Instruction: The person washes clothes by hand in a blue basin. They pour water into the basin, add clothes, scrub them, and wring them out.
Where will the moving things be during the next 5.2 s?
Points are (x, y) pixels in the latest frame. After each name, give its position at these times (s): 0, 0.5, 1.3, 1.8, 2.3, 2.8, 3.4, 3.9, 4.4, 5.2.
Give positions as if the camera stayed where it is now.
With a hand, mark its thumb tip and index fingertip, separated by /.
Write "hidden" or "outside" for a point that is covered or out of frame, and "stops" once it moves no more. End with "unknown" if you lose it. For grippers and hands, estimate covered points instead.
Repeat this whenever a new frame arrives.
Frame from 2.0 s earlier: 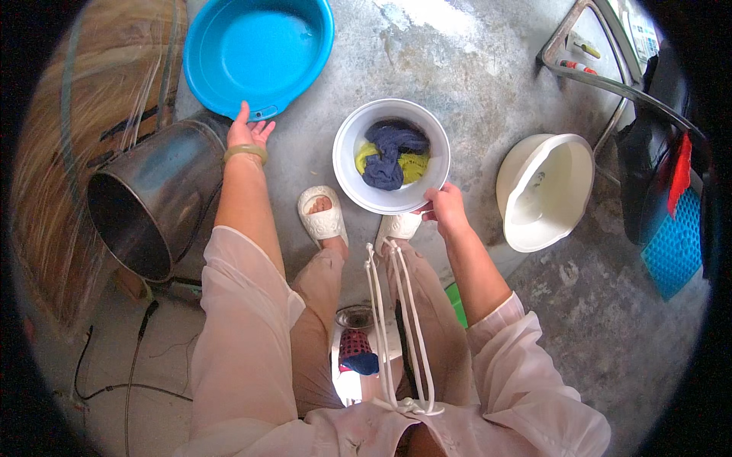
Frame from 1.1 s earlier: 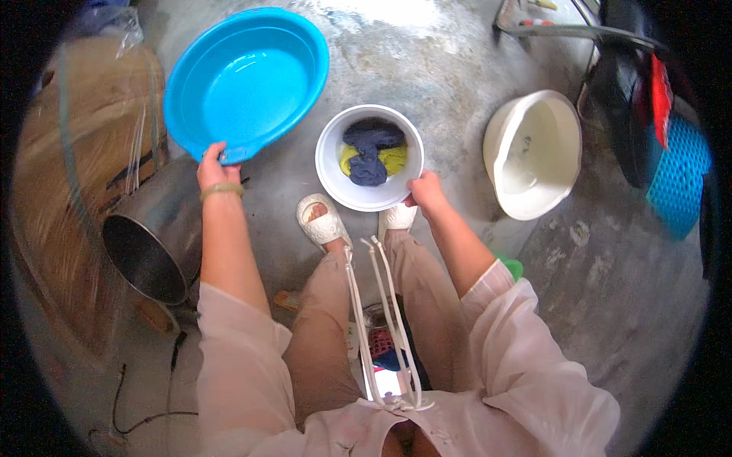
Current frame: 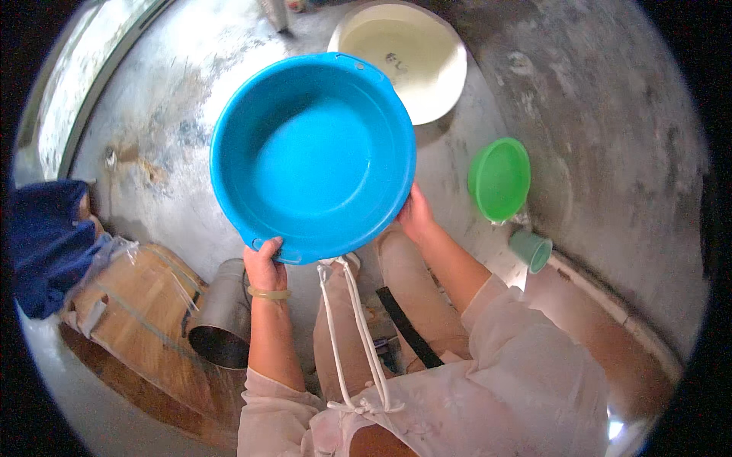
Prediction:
blue plastic basin: (313, 158) (419, 178) (519, 198) (542, 203) (534, 191) (518, 184) (511, 187) (510, 191) (468, 190) (304, 297)
left hand: (277, 241)/(266, 221) (354, 228)/(351, 206) (480, 213)/(468, 202) (496, 215)/(484, 204) (485, 210)/(472, 201) (475, 206)/(461, 199) (473, 205)/(461, 197) (479, 188)/(460, 182) (424, 228)/(417, 212) (309, 354)/(294, 341)
right hand: (412, 174)/(390, 176) (451, 237)/(442, 228) (525, 237)/(524, 236) (541, 229)/(553, 231) (531, 214)/(545, 216) (519, 207)/(528, 211) (510, 219)/(509, 219) (522, 233)/(519, 227) (505, 236)/(499, 222) (389, 289)/(375, 272)

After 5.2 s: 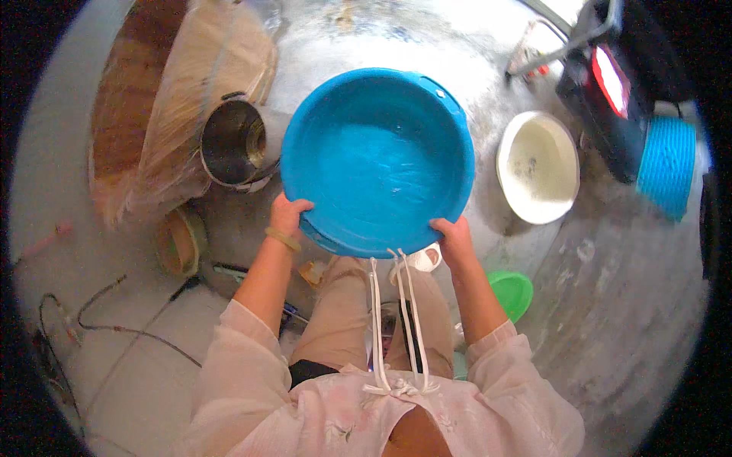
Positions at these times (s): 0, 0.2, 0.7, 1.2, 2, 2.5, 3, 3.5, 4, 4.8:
blue plastic basin: (377, 162) (296, 148) (216, 154) (216, 155) (230, 157) (226, 154) (230, 153) (232, 151) (244, 129) (313, 86)
left hand: (310, 202)/(307, 184) (250, 205)/(246, 191) (199, 215)/(197, 205) (202, 211)/(202, 205) (196, 207)/(202, 204) (181, 223)/(202, 208) (196, 210)/(213, 193) (195, 203)/(211, 187) (197, 176)/(214, 163) (242, 112)/(260, 104)
right hand: (434, 220)/(431, 205) (370, 188)/(367, 181) (273, 162)/(274, 161) (259, 158)/(269, 158) (277, 124)/(289, 125) (267, 93)/(279, 92) (259, 84)/(271, 81) (266, 83)/(277, 82) (290, 66)/(297, 73) (378, 43)/(374, 52)

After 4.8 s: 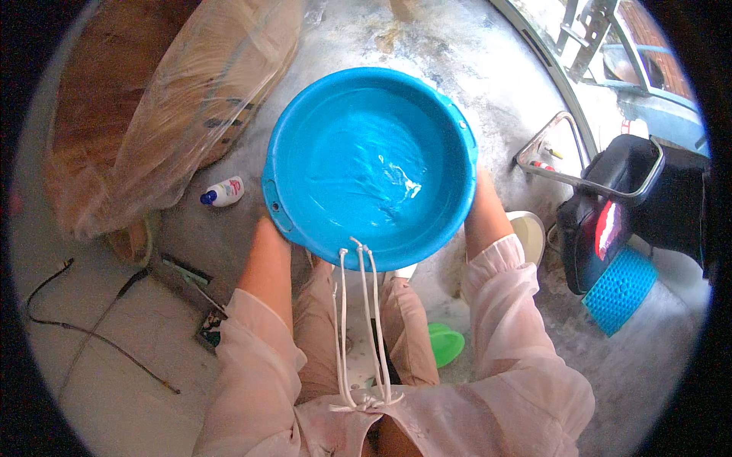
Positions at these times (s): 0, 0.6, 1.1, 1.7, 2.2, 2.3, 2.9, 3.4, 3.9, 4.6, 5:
blue plastic basin: (371, 169) (365, 148) (368, 154) (365, 137) (364, 136) (364, 136) (367, 145) (370, 146) (370, 140) stops
left hand: (279, 161)/(297, 150) (292, 174)/(292, 158) (299, 194)/(290, 166) (297, 183)/(287, 155) (296, 181)/(272, 151) (295, 181)/(273, 153) (290, 181)/(254, 150) (396, 221)/(393, 188) (422, 235)/(426, 205) (435, 256)/(452, 240) (423, 244)/(438, 222)
right hand: (439, 132)/(428, 134) (475, 127)/(451, 132) (446, 179)/(444, 162) (434, 180)/(436, 161) (430, 179)/(432, 163) (431, 180)/(433, 164) (433, 189)/(435, 176) (432, 193)/(430, 182) (423, 223)/(422, 217) (414, 243)/(415, 239) (406, 240)/(406, 240)

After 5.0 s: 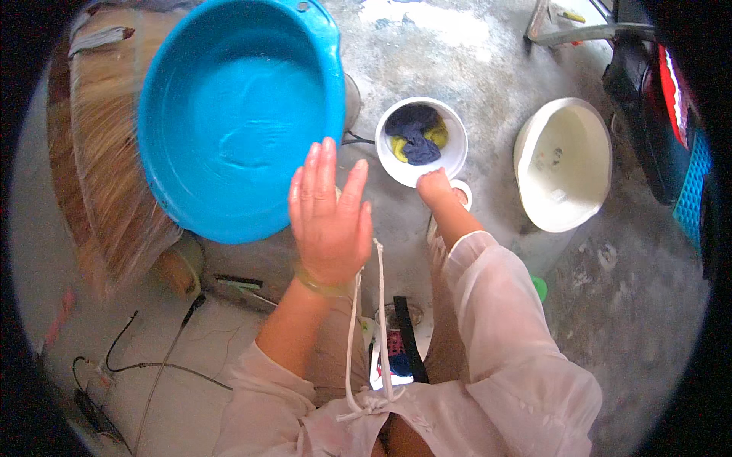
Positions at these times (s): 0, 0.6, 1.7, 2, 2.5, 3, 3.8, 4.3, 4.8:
white plastic bucket: (421, 143) (437, 158) (207, 387) (183, 342) (179, 303) (202, 243) (198, 240) (250, 387) (527, 267)
yellow-green cloth: (436, 135) (452, 165) hidden hidden hidden hidden (253, 56) (275, 89) (275, 89)
navy blue cloth: (414, 133) (426, 153) (229, 283) hidden hidden hidden hidden (240, 137) (240, 137)
left hand: (361, 203)/(358, 162) (356, 208)/(349, 161) (155, 271)/(197, 248) (150, 250)/(185, 231) (164, 216)/(202, 211) (178, 201)/(214, 198) (184, 205)/(212, 201) (235, 207)/(233, 187) (259, 213)/(253, 190)
right hand: (425, 184)/(426, 184) (439, 191)/(438, 189) (195, 420)/(219, 410) (163, 344)/(193, 339) (146, 267)/(171, 277) (183, 137)/(199, 151) (215, 101)/(224, 109) (618, 388)/(585, 336) (498, 249)/(515, 253)

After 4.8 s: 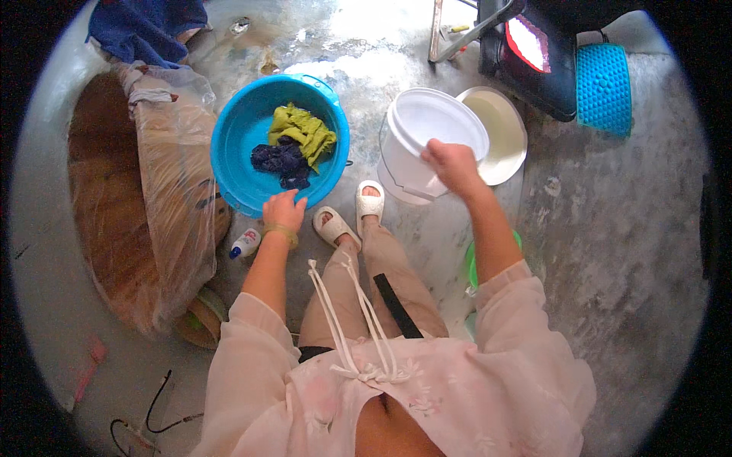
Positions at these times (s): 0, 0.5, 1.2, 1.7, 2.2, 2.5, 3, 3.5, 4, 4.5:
white plastic bucket: (429, 145) (383, 130) (383, 121) (383, 132) stops
yellow-green cloth: (303, 133) (303, 133) (303, 133) (303, 133) (303, 133) (303, 133) (301, 141) (267, 143) (281, 122) (285, 124)
navy blue cloth: (281, 162) (281, 162) (281, 162) (281, 162) (281, 162) (281, 162) (285, 170) (268, 168) (283, 165) (296, 164)
left hand: (303, 201)/(294, 192) (368, 167)/(370, 144) (388, 167)/(388, 149) (390, 170)/(392, 151) (307, 179)/(294, 154) (284, 183)/(275, 154) (274, 180)/(268, 175) (271, 175)/(263, 167) (288, 182)/(283, 160) (255, 135)/(261, 136)
right hand: (424, 155)/(434, 156) (385, 168)/(387, 163) (381, 157)/(382, 157) (387, 173)/(390, 171) (379, 132)/(378, 123) (316, 152)/(305, 127) (306, 156)/(312, 144) (280, 139)/(269, 128) (304, 136)/(285, 117) (303, 132)/(295, 123)

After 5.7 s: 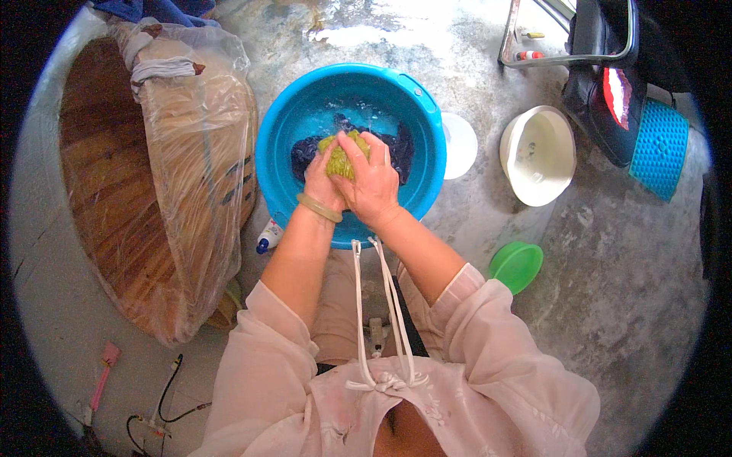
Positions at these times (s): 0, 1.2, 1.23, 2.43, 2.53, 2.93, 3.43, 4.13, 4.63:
yellow-green cloth: (343, 155) (339, 121) (341, 121) (342, 164) (343, 163) (354, 172) (333, 114) (345, 164) (365, 169)
left hand: (333, 139)/(347, 135) (313, 137)/(321, 136) (313, 136)/(323, 135) (329, 153)/(344, 147) (331, 153)/(346, 147) (348, 157)/(361, 149) (317, 140)/(306, 129) (313, 128)/(350, 124) (328, 145)/(352, 139)
right hand: (336, 176)/(344, 137) (383, 140)/(375, 127) (385, 138)/(380, 125) (331, 195)/(343, 149) (330, 187)/(346, 147) (359, 136)/(355, 143) (381, 144)/(364, 125) (362, 161)/(354, 149) (402, 152)/(405, 127)

